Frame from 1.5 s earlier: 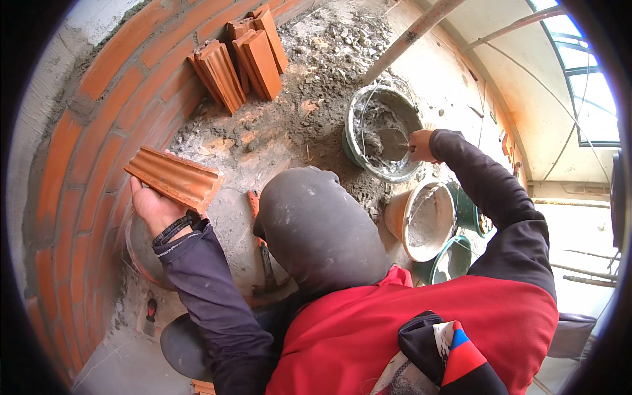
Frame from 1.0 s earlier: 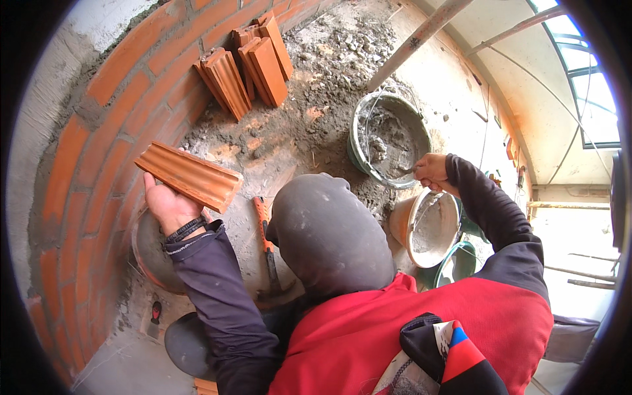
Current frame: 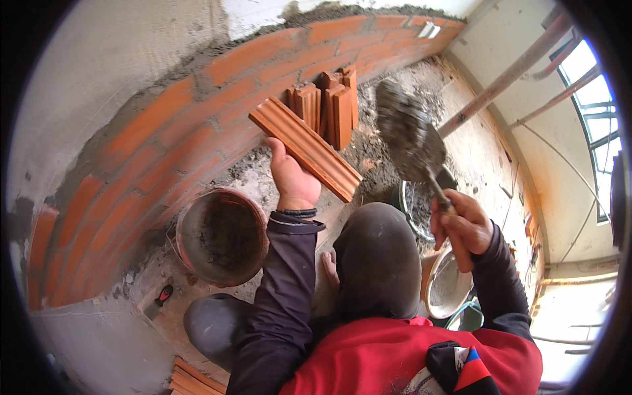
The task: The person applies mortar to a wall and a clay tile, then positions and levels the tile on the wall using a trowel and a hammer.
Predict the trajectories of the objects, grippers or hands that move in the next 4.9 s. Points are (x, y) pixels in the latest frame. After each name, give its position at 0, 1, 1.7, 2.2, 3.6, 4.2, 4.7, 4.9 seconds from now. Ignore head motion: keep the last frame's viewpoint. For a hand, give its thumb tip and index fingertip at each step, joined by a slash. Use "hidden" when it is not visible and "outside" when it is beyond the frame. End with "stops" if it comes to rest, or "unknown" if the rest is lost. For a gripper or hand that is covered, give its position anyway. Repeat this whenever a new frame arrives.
ribbed terracotta clay tile: (306, 149) (285, 145) (284, 150) (273, 170) (252, 186) (248, 193) (215, 195) (213, 195)
steel trowel with wooden handle: (421, 158) (307, 126) (316, 123) (328, 114) (331, 124) (322, 163) (417, 139) (469, 180)
left hand: (265, 139)/(291, 121) (238, 139)/(265, 108) (232, 136)/(265, 111) (218, 138)/(263, 116) (200, 146)/(241, 120) (205, 145)/(239, 116) (166, 158)/(197, 136) (166, 156)/(199, 131)
right hand: (445, 218)/(436, 211) (347, 212)/(345, 181) (352, 218)/(350, 191) (364, 210)/(362, 178) (372, 211)/(358, 195) (403, 193)/(384, 212) (459, 181)/(458, 183) (496, 199)/(501, 203)

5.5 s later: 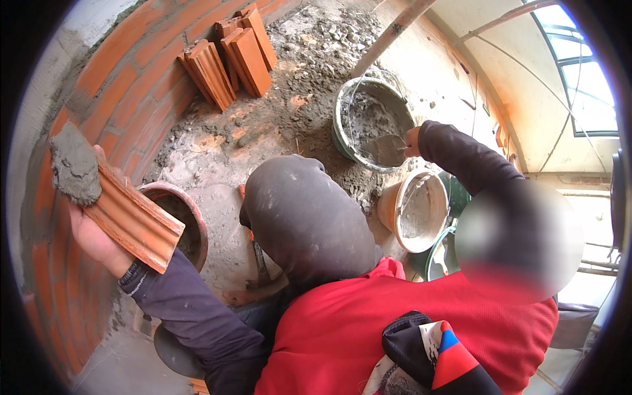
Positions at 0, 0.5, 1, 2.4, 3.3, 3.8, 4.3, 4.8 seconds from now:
ribbed terracotta clay tile: (118, 205) (127, 192) (142, 182) (128, 162) (125, 173) (131, 206) (122, 197) (95, 195)
steel trowel with wooden handle: (387, 150) (387, 153) (384, 154) (185, 139) (202, 107) (191, 156) (239, 110) (149, 159)
left hand: (74, 187)/(86, 150) (86, 170)/(98, 134) (98, 165)/(109, 134) (87, 179)/(88, 135) (75, 167)/(80, 136) (74, 189)/(76, 163) (72, 195)/(75, 164) (58, 205)/(63, 167)
right hand: (408, 154)/(417, 150) (399, 149)/(414, 158) (402, 152)/(406, 165) (304, 259)/(285, 219) (301, 211)/(294, 191) (214, 163)/(191, 162) (269, 120)/(249, 114) (199, 81)/(230, 67)

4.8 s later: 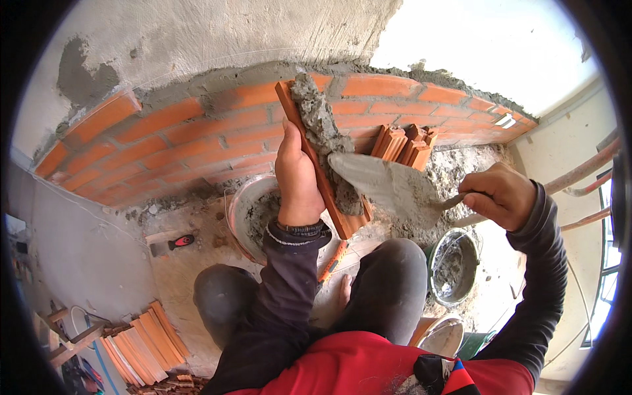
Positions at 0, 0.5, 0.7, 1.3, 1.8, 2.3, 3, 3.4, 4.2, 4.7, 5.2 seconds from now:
ribbed terracotta clay tile: (323, 158) (331, 163) (335, 168) (336, 167) (338, 164) (345, 168) (358, 181) (355, 181) (345, 178) (338, 182) (331, 181)
steel trowel with wooden handle: (400, 192) (415, 210) (416, 176) (446, 166) (432, 139) (417, 111) (433, 125) (434, 148) (423, 186) (402, 204) (436, 194)
left hand: (286, 122)/(317, 113) (298, 123)/(328, 114) (296, 122)/(328, 114) (297, 128)/(326, 120) (290, 128)/(327, 118) (303, 132)/(341, 120) (323, 134)/(359, 129) (327, 133)/(358, 122) (311, 130)/(343, 129) (309, 143)/(333, 134) (302, 137)/(335, 130)
right hand: (469, 200)/(469, 199) (486, 221)/(486, 216) (478, 206)/(480, 195) (485, 206)/(489, 203) (477, 189)/(483, 175) (476, 157)/(489, 141) (487, 166)/(498, 155) (488, 179)/(500, 169) (464, 219)/(470, 201) (409, 225)/(422, 212) (439, 212)/(447, 206)

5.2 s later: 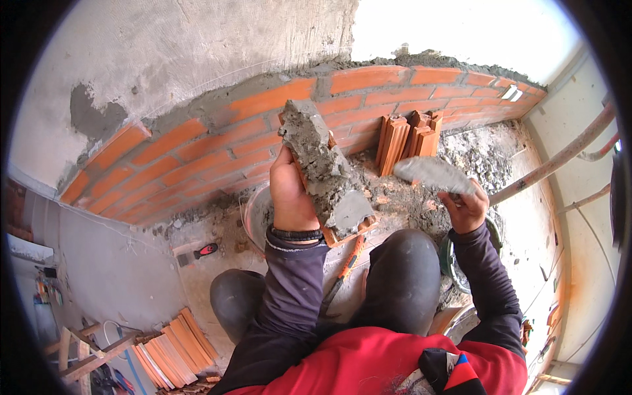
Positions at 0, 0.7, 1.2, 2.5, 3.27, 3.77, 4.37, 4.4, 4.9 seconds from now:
ribbed terracotta clay tile: (324, 175) (340, 179) (294, 170) (228, 123) (219, 121) (211, 107) (212, 96) stops
steel trowel with wooden handle: (437, 176) (393, 164) (502, 213) hidden hidden hidden hidden hidden hidden
left hand: (291, 139)/(319, 127) (316, 139)/(342, 129) (265, 139)/(296, 121) (183, 145)/(195, 134) (179, 141)/(192, 131) (166, 123)/(175, 125) (183, 100)/(177, 124) (184, 98)/(178, 123) (227, 85)/(164, 121)
right hand: (443, 194)/(450, 186) (444, 171)/(455, 171) (533, 246)/(533, 245) (292, 110)/(300, 71) (266, 119)/(294, 51) (264, 96)/(297, 48) (263, 76)/(297, 45) (263, 76)/(298, 44) (258, 68)/(294, 44)

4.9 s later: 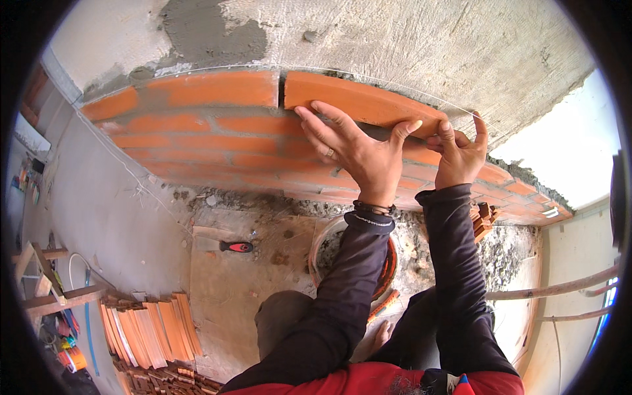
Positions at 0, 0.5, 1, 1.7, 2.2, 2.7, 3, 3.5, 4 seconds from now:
claw hammer with orange and black handle: (378, 308) (378, 308) (378, 308) (378, 308) (370, 317) (480, 289) (498, 291) (517, 282) (473, 276)
left hand: (415, 120)/(314, 102) (418, 120)/(314, 99) (423, 119)/(319, 102) (414, 104)/(326, 79) (406, 117)/(313, 87) (391, 117)/(307, 88) (398, 117)/(320, 87) (509, 283)/(496, 252) (466, 272)/(461, 252)
right hand: (441, 121)/(469, 116) (440, 125)/(450, 123) (442, 120)/(443, 127) (431, 293)/(432, 294) (342, 335)/(338, 330) (464, 299)/(457, 285) (505, 262)/(497, 261) (549, 254)/(541, 239) (503, 281)/(516, 259)

